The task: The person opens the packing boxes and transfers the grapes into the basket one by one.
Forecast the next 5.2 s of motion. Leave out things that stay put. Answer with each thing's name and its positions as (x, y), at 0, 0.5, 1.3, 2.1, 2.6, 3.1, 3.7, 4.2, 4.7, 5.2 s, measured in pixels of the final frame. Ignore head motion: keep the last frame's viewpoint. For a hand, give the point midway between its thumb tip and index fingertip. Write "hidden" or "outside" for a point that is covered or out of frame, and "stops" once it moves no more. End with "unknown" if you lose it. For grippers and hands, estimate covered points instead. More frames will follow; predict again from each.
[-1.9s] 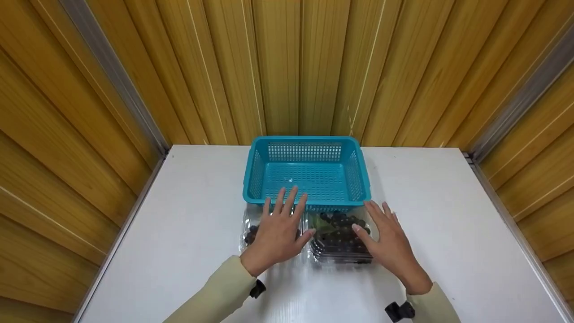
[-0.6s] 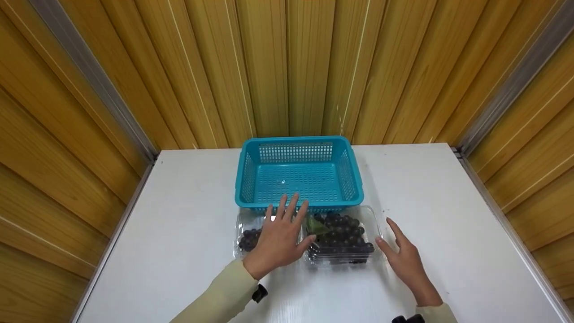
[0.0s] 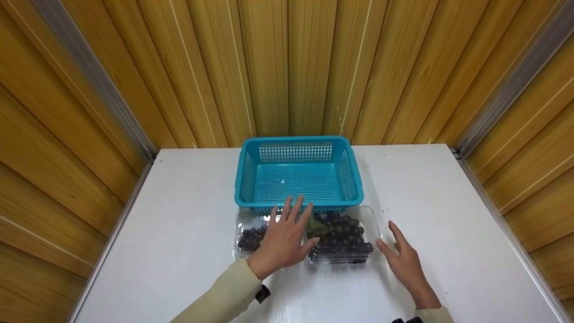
left hand: (320, 224) (324, 227) (327, 231) (334, 239) (334, 246) stops
right hand: (390, 232) (388, 232) (387, 232) (386, 235) (385, 236) (397, 233) (405, 232) (404, 232) (405, 233) (389, 239)

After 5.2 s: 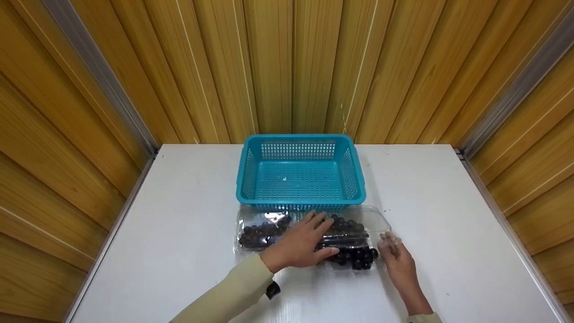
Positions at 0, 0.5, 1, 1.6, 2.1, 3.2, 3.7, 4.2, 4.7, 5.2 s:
left hand: (340, 237) (341, 234) (341, 230) (341, 226) (342, 220) (343, 207) (342, 200) (343, 196) (342, 192) (342, 189)
right hand: (390, 239) (387, 243) (389, 244) (390, 247) (391, 248) (392, 251) stops

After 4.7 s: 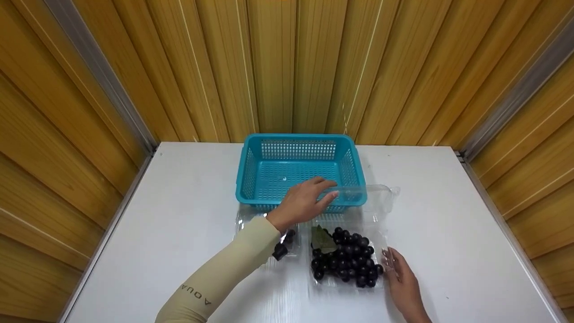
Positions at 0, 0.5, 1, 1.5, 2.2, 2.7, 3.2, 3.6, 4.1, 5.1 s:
left hand: (343, 193) (343, 190) (341, 188) (341, 185) (355, 197) (357, 204) (359, 210) (358, 214) (358, 218) (359, 235)

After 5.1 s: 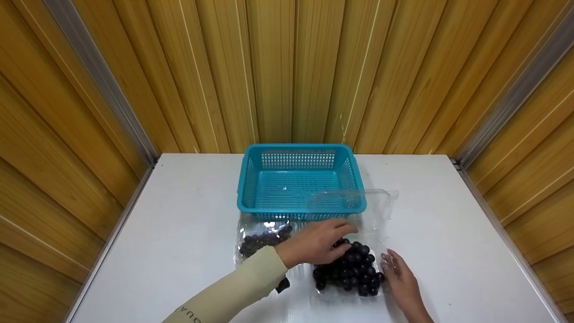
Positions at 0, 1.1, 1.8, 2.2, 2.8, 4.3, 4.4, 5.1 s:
left hand: (359, 242) (364, 269) (363, 275) (362, 278) (362, 277) (358, 274) stops

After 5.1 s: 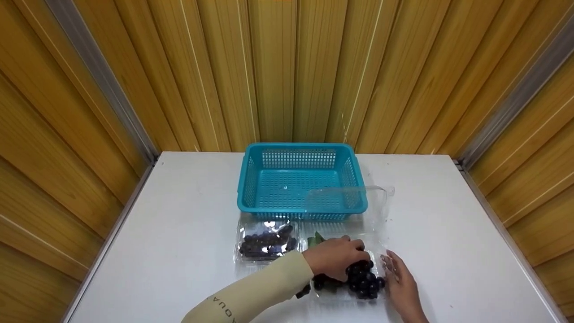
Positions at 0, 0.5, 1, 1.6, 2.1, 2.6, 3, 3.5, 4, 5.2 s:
clear plastic clamshell box: (349, 247) (349, 246) (351, 248) (351, 248) (351, 248) (351, 247) (351, 247) (351, 252) (352, 254) (352, 258)
bunch of black grapes with green leaf: (348, 267) (347, 267) (348, 267) (350, 264) (348, 260) (346, 257) (343, 251) (340, 247) (339, 247) (331, 241)
left hand: (362, 273) (364, 273) (367, 271) (372, 270) (372, 265) (373, 263) (373, 258) (371, 255) (369, 254) (361, 245)
right hand: (394, 263) (395, 263) (395, 264) (395, 264) (396, 264) (396, 263) (396, 262) (398, 261) (398, 264) (410, 239)

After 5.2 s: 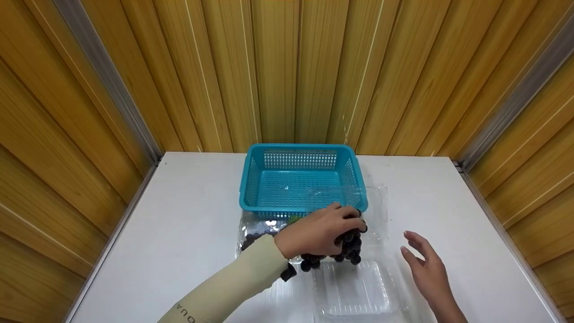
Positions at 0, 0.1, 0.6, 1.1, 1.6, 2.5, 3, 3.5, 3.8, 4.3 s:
bunch of black grapes with green leaf: (331, 240) (329, 239) (321, 237) (317, 234) (309, 230) (297, 213) (291, 204) (286, 197) (284, 194) (282, 190)
left hand: (360, 244) (358, 243) (350, 239) (344, 236) (338, 230) (324, 210) (315, 199) (309, 191) (307, 187) (303, 180)
right hand: (409, 238) (408, 237) (400, 227) (395, 224) (394, 222) (391, 223) stops

